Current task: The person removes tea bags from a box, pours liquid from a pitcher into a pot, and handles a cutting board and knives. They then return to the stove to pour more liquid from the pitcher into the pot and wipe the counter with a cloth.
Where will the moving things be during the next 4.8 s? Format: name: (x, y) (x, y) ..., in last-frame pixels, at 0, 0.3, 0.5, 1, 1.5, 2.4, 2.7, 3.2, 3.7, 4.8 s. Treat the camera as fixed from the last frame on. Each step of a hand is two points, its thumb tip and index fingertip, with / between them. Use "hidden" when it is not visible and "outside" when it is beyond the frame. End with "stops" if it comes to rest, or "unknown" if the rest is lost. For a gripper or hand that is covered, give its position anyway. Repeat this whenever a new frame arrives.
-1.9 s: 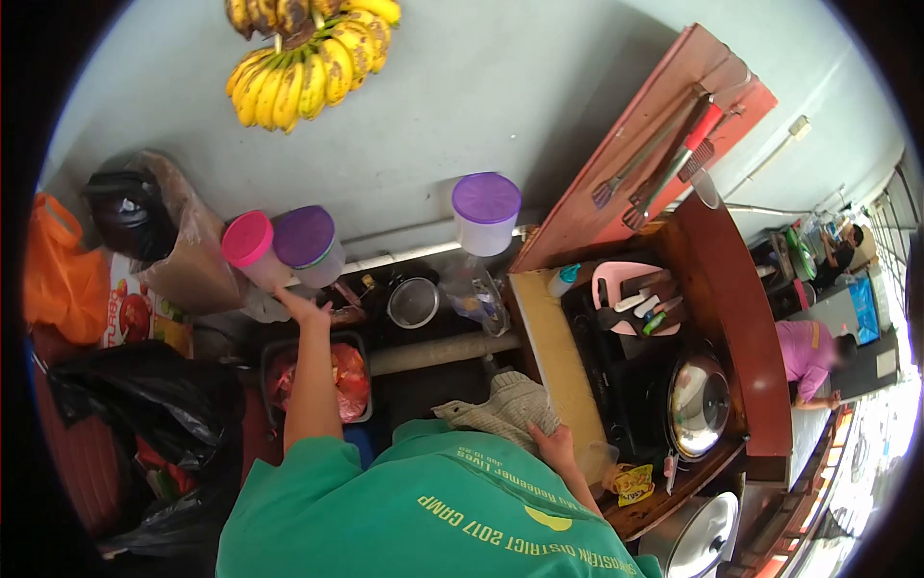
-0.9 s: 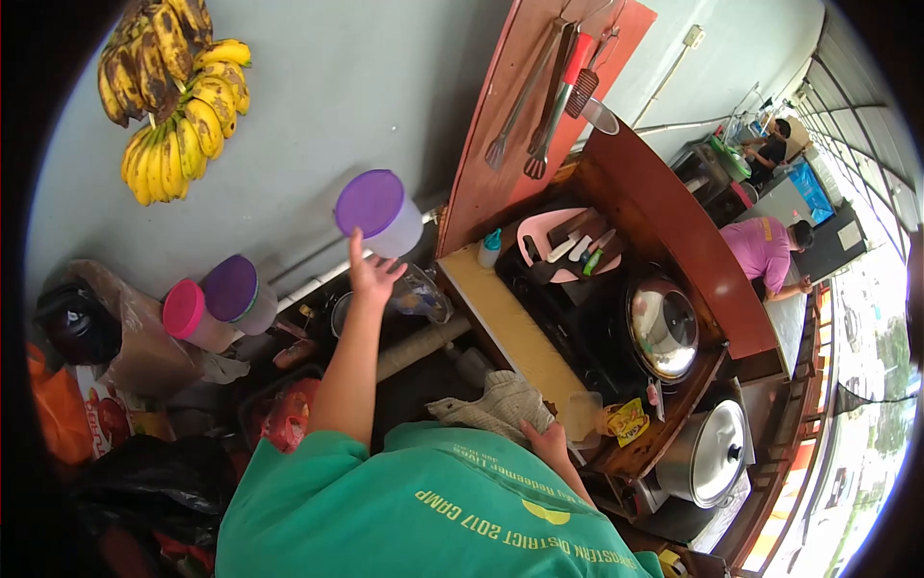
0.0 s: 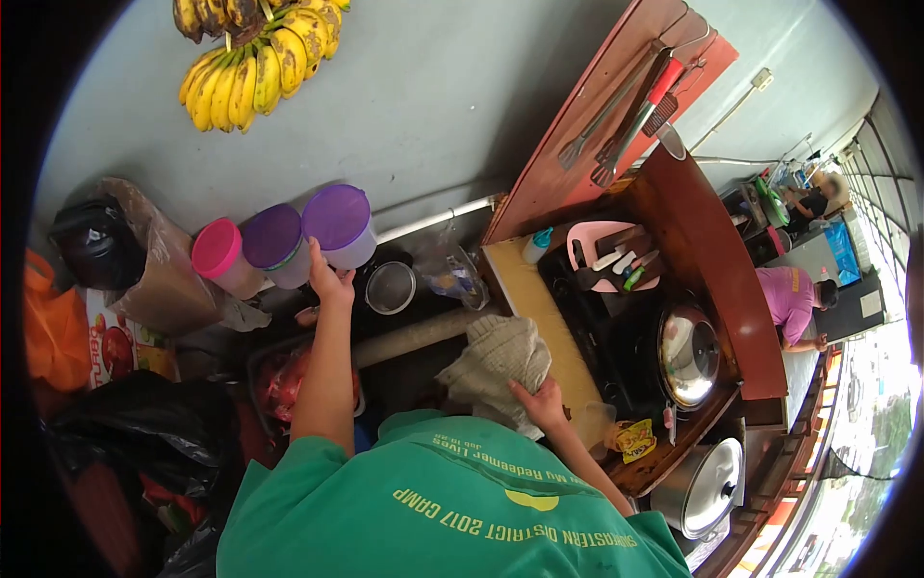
beige cloth: (497, 367) (491, 336) (477, 316) (408, 246) (409, 235) stops
small bottle with teal cap: (537, 244) (537, 244) (537, 244) (537, 244) (537, 244) (539, 234) (541, 234) (556, 225) stops
left hand: (312, 240)/(320, 244) (309, 235)/(319, 242) (304, 246)/(313, 254) (370, 317)/(357, 307) (450, 299)/(449, 289) (550, 253)/(542, 229) (553, 243)/(543, 222) (561, 231)/(557, 213) (605, 293)/(595, 271) (593, 271)/(586, 258)
right hand: (513, 383)/(522, 367) (502, 355)/(510, 332) (488, 332)/(494, 301) (421, 217)/(435, 198) (487, 290)/(490, 273) (444, 543)/(443, 544) (463, 547)/(461, 548) (467, 542)/(465, 543) (479, 534)/(474, 536) (499, 574)/(495, 574)

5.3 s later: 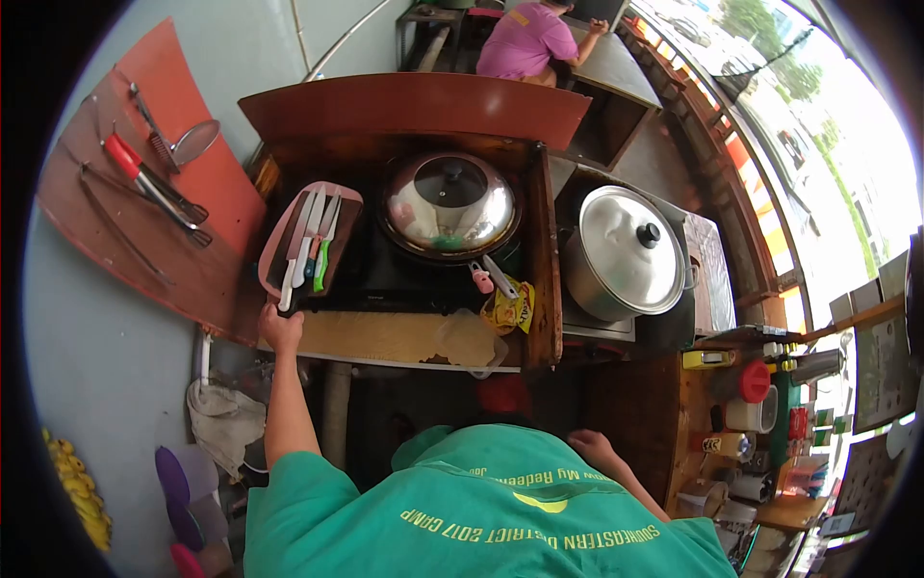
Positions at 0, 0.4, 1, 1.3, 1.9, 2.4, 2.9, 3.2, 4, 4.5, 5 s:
dark wooden cutting board with knives: (312, 246) (327, 301) (348, 361) (346, 352) (329, 344) stops
pink cutting board: (302, 238) (302, 238) (302, 238) (302, 238) (302, 238) (302, 238) (302, 238) (309, 233) (343, 341) (442, 366) (439, 355)
clear rectangular plastic container: (474, 341) (474, 341) (474, 341) (474, 341) (474, 341) (474, 341) (474, 341) (474, 341) (491, 385) (519, 412) (488, 412)
left hand: (293, 314)/(278, 307) (297, 379)/(282, 363) (301, 394)/(293, 381) (295, 369)/(289, 355) (286, 354)/(279, 328) (289, 376)/(270, 356) (287, 314)/(290, 320) (283, 279)/(293, 286) (262, 330)/(273, 345) (382, 373)/(386, 383) (380, 363)/(375, 365)
right hand: (568, 443)/(569, 439) (443, 371)/(436, 361) (396, 368)/(397, 369) (386, 375)/(390, 374) (363, 374)/(363, 377) (353, 373)/(353, 377) (386, 374)/(390, 374) (459, 370)/(451, 374) (512, 408)/(498, 411) (536, 436)/(527, 439) (512, 434)/(502, 438)

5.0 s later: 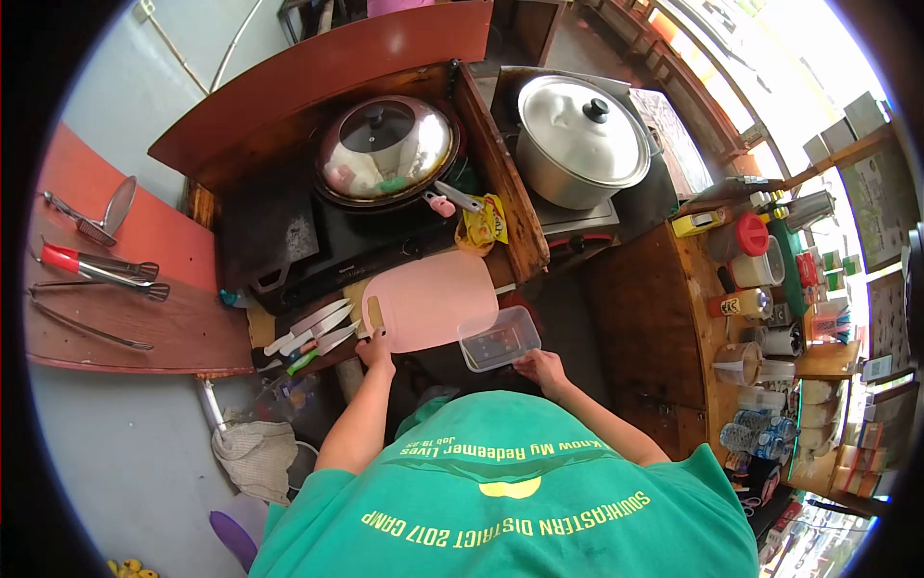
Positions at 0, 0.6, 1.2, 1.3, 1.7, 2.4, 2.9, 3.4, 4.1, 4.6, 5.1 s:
clear rectangular plastic container: (498, 338) (473, 331) (333, 391) hidden hidden hidden hidden hidden hidden hidden hidden
stacked pans with domed steel lid: (385, 150) (385, 150) (385, 150) (385, 150) (385, 150) (390, 151) (359, 153) (268, 209) (248, 214) (241, 211) (236, 212)
left hand: (377, 332)/(373, 336) (399, 332)/(407, 330) (338, 378)/(341, 379) (328, 384)/(330, 385) (333, 323)/(330, 316) (384, 108)/(363, 107) (343, 108)/(319, 111) (239, 176)/(220, 180) (214, 189)/(202, 194) (218, 192)/(199, 179) (271, 186)/(279, 125)
right hand: (529, 352)/(522, 360) (499, 341)/(492, 349) (485, 292)/(485, 297) (500, 258)/(494, 259) (486, 164)/(463, 180) (452, 182)/(454, 180) (428, 182)/(420, 178) (319, 229)/(313, 225) (283, 242)/(280, 241) (369, 243)/(360, 257) (507, 376)/(504, 382)

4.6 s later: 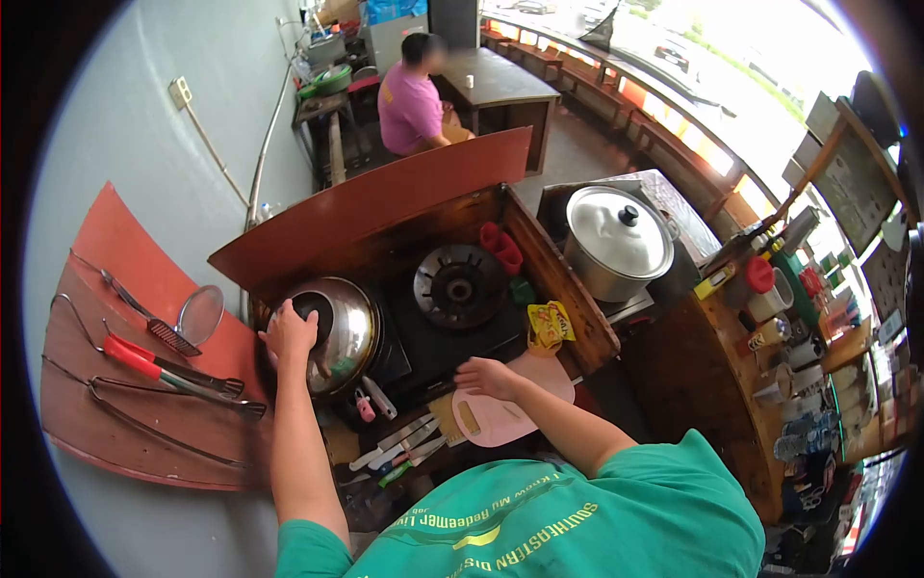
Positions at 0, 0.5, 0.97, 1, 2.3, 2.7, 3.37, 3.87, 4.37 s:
left hand: (313, 316)/(287, 300) (439, 321)/(438, 266) (486, 346)/(500, 255) (483, 346)/(496, 251) (476, 445)/(491, 391) (500, 457)/(516, 422) (627, 366)/(628, 352) (649, 322)/(649, 317) (627, 334)/(621, 323)
right hand: (469, 360)/(457, 373) (589, 455)/(586, 460) (569, 471)/(571, 476) (568, 471)/(571, 475) (564, 473)/(571, 476) (584, 485)/(584, 484) (652, 492)/(661, 493) (668, 413)/(669, 417) (590, 364)/(589, 364)

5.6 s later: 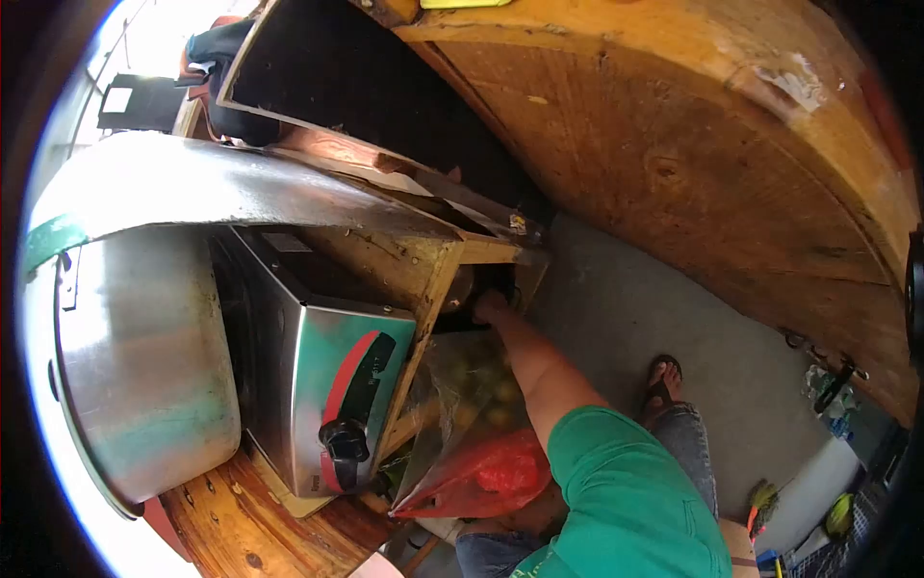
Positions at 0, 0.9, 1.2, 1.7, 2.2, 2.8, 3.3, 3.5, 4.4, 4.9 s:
small steel saucepan: (459, 289) (572, 335) (638, 396) hidden hidden (197, 552) (198, 501) (197, 497) (205, 502) (205, 502)
small pot lid with black knob: hidden (568, 327) (629, 380) hidden hidden outside outside outside outside outside
right hand: (478, 322)/(483, 315) (605, 372)/(602, 376) (673, 436)/(669, 442) unknown

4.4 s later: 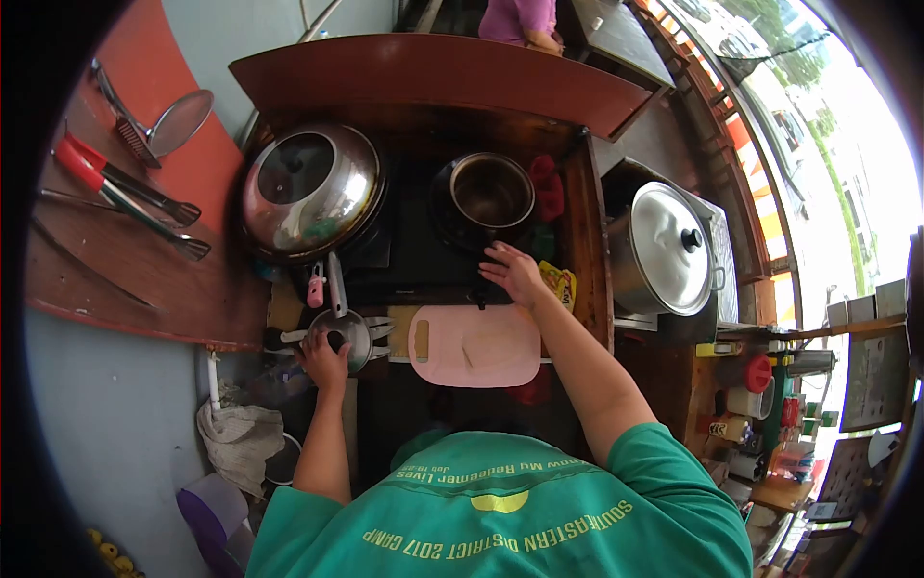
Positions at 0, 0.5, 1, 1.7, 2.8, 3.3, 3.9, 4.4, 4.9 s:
clear rectangular plastic container: hidden hidden hidden hidden hidden hidden (506, 417) (618, 447) (656, 524)
left hand: (347, 347)/(327, 331) (458, 337)/(446, 343) (499, 299)/(487, 305) (482, 289)/(468, 297) (476, 297)/(469, 306) (462, 347)/(454, 355) (495, 414)/(490, 422) (602, 435)/(590, 436) (559, 454)/(554, 448)
right hand: (499, 248)/(493, 244) (542, 399)/(530, 397) (633, 467)/(633, 461) (600, 514)/(595, 513) (606, 506)/(601, 504) (601, 493)/(597, 492) (597, 460)/(591, 459) (633, 468)/(628, 470) (646, 542)/(640, 545)

